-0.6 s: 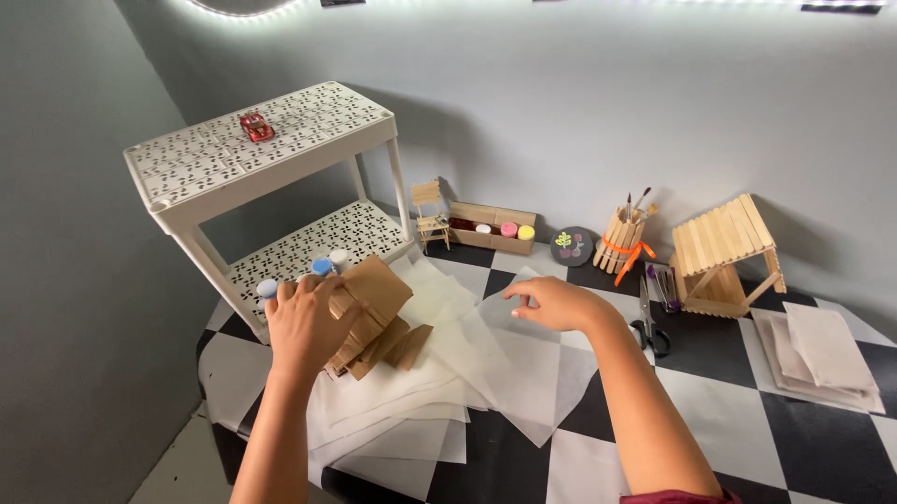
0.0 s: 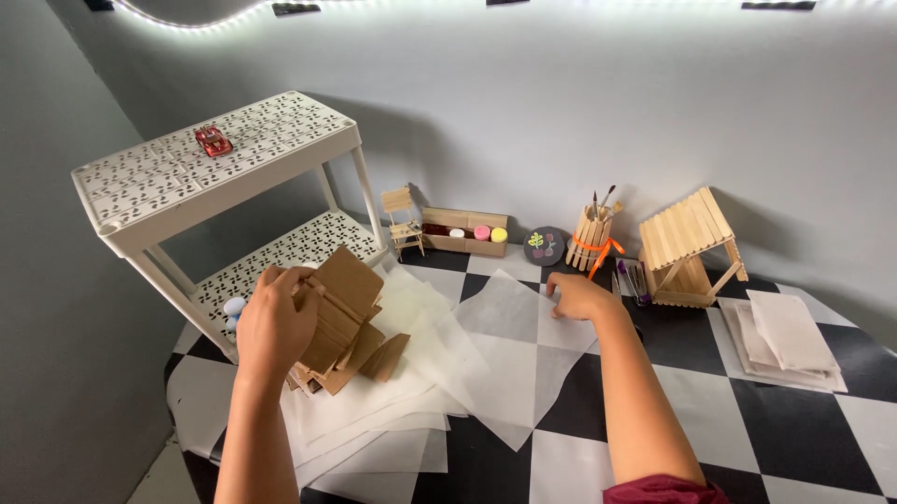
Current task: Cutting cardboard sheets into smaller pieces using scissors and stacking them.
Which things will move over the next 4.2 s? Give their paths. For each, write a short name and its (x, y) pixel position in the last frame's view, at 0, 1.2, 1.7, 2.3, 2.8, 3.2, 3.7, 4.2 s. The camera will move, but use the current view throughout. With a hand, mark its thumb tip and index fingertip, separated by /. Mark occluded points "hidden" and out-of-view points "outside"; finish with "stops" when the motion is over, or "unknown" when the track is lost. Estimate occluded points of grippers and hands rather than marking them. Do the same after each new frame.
brown rectangular cardboard piece: (325, 322) (512, 314) (524, 314) (523, 314) (525, 323) (526, 318) stops
thin white paper sheet: (516, 353) (526, 320) stops
left hand: (318, 293)/(313, 279) (505, 304)/(490, 279) (507, 301)/(495, 291) (522, 290)/(496, 283) (526, 318)/(509, 297) (517, 304)/(507, 301) stops
right hand: (552, 316)/(550, 298) (613, 257)/(595, 248) (570, 325)/(575, 301) (556, 343)/(562, 326) (551, 342)/(572, 314) (558, 336)/(580, 308) (552, 342)/(584, 304) (556, 333)/(589, 303)

